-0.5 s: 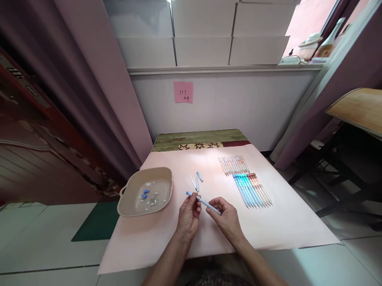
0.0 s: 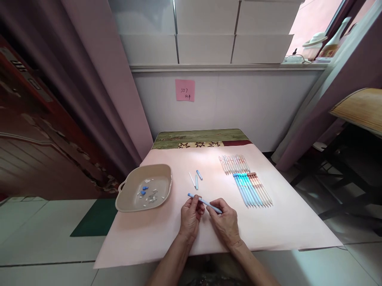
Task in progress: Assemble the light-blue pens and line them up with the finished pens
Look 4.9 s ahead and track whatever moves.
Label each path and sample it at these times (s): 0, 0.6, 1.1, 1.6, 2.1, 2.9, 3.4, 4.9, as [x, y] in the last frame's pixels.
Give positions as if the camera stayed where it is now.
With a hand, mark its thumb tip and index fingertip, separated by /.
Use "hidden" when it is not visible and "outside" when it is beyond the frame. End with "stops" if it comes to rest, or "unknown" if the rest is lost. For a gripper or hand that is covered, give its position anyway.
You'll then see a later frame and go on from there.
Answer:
light-blue pen: [205, 203] [205, 202] [204, 203] [205, 205] [206, 208] [209, 197] [206, 198] [213, 194]
small blue pen cap: [145, 188] [145, 188] [145, 188] [145, 188] [145, 188] [145, 188] hidden [201, 171]
left hand: [199, 197]/[200, 199] [202, 198]/[202, 200] [199, 198]/[200, 200] [200, 199]/[203, 202] [202, 201]/[204, 205] [172, 184]/[172, 182] unknown
right hand: [208, 206]/[211, 207] [208, 205]/[209, 207] [208, 209]/[209, 206] [208, 210]/[211, 210] [207, 213]/[211, 214] [211, 204]/[208, 205] [209, 205]/[207, 208] [226, 212]/[222, 211]

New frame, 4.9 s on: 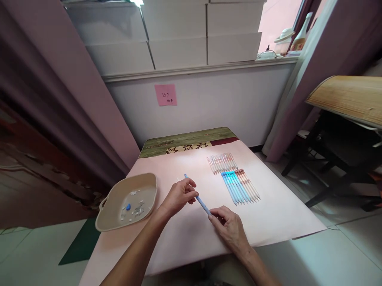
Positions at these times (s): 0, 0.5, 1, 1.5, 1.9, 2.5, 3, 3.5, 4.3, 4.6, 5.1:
light-blue pen: [199, 199] [219, 188] [221, 180] [222, 181] [226, 192] stops
pale blue pen front barrel: [185, 187] [185, 187] [185, 187] [185, 187] [185, 187] [185, 187] [185, 187] [185, 187] [185, 186] [190, 187] [200, 186]
small blue pen cap: [186, 176] [216, 177] [219, 172] [218, 173] [221, 177] stops
left hand: [200, 193]/[199, 190] [215, 178]/[216, 178] [218, 174]/[220, 172] [219, 174]/[220, 171] [198, 188]/[198, 190] [140, 216]/[139, 214] [120, 208]/[123, 207] [176, 195]/[181, 195] [183, 188]/[182, 191] [183, 196]/[183, 198] [189, 181]/[187, 178]
right hand: [212, 216]/[208, 216] [224, 197]/[224, 197] [227, 189]/[226, 190] [226, 188]/[225, 190] [235, 176]/[233, 180] [190, 187]/[189, 191] [189, 190]/[190, 191] [193, 182]/[193, 184] [188, 182]/[189, 183] [188, 183]/[190, 190] [198, 178]/[196, 180]

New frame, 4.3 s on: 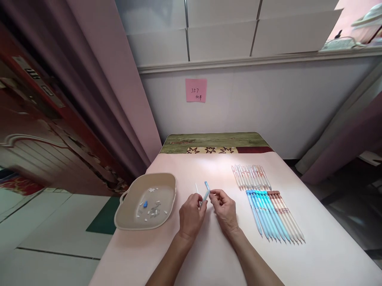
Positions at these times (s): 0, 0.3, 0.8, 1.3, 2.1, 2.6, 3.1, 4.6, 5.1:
pale blue pen front barrel: [206, 196] [212, 200] [224, 201] [217, 200] [217, 205] [216, 202] stops
blue pen rear barrel with clip: [208, 186] [208, 186] [210, 184] [208, 204] [211, 202] stops
left hand: [204, 199]/[202, 202] [204, 210]/[203, 212] [210, 190]/[209, 187] [204, 208]/[207, 207] [137, 218]/[140, 219] [137, 197]/[140, 198] [143, 201]/[147, 200] unknown
right hand: [212, 195]/[212, 195] [212, 196]/[212, 204] [223, 193]/[221, 194] [212, 199]/[211, 200] [211, 203]/[211, 201] stops

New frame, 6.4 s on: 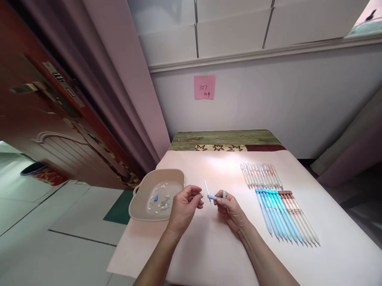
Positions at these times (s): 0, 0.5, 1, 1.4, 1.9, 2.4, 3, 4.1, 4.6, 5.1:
pale blue pen front barrel: [224, 196] [224, 197] [223, 200] [223, 200] [226, 199] [227, 198] [227, 195] [227, 199] [227, 204] [230, 202]
blue pen rear barrel with clip: [215, 198] [214, 200] [212, 202] [215, 203] [219, 198] [220, 196] [219, 193] [218, 197] [211, 197] [212, 207]
left hand: [203, 195]/[202, 193] [207, 196]/[207, 196] [204, 200]/[211, 200] [204, 209]/[215, 196] [145, 204]/[149, 205] [150, 203]/[152, 206] [214, 181]/[213, 179] [218, 194]/[216, 191] [213, 195]/[210, 193] [214, 204]/[215, 199]
right hand: [217, 199]/[218, 200] [217, 201]/[218, 201] [216, 203]/[217, 205] [215, 203]/[217, 204] [220, 199]/[218, 196] [221, 197]/[219, 196] [222, 193]/[220, 196] [221, 196]/[217, 198] [225, 198]/[221, 194] [229, 194]/[227, 194]

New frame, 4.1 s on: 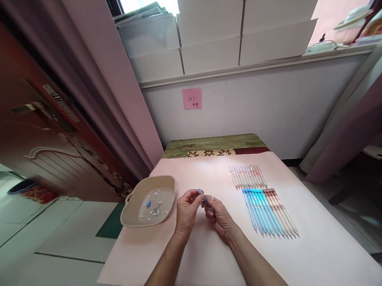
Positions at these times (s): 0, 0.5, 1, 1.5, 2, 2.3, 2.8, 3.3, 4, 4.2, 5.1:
pale blue pen front barrel: [213, 199] [212, 204] [215, 203] [212, 204] [218, 198] [219, 198] [218, 201] [217, 200] [217, 200] [217, 201] [210, 208]
blue pen rear barrel with clip: [204, 198] [197, 198] [199, 208] [199, 203] [209, 196] [210, 196] [208, 199] [208, 196] [207, 197] [207, 197] [199, 209]
thin white pen refill: [196, 194] [196, 194] [196, 194] [196, 194] [200, 193] [199, 194] [193, 195] [187, 202] [200, 213] [198, 212] [188, 196]
left hand: [203, 195]/[202, 193] [198, 196]/[196, 195] [200, 204]/[201, 201] [197, 198]/[198, 199] [196, 199]/[197, 201] [197, 200]/[198, 199] [193, 202]/[194, 201] [193, 200]/[190, 193] [201, 201]/[201, 201] [197, 199]/[196, 202] [187, 189]/[186, 193]
right hand: [207, 197]/[204, 199] [211, 199]/[207, 195] [214, 195]/[212, 195] [202, 206]/[202, 202] [209, 197]/[209, 196] [211, 196]/[210, 195] [208, 200]/[209, 198] [207, 199]/[209, 197] [208, 198]/[206, 195] [208, 198]/[206, 196] [200, 210]/[199, 211]

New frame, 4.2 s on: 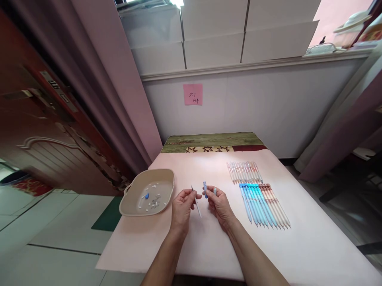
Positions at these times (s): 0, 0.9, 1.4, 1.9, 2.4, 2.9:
pale blue pen front barrel: [215, 193] [208, 199] [210, 194] [218, 187] [219, 186] [213, 189]
blue pen rear barrel with clip: [205, 190] [198, 200] [194, 202] hidden hidden hidden
thin white pen refill: [196, 203] [187, 187] [188, 182] [206, 202] stops
left hand: [196, 191]/[195, 193] [186, 181]/[186, 184] [190, 187]/[194, 190] [203, 209]/[203, 215] stops
right hand: [206, 190]/[205, 189] [198, 201]/[197, 202] [205, 194]/[205, 193] [221, 181]/[217, 182] [220, 181]/[218, 183] [213, 185]/[210, 187]

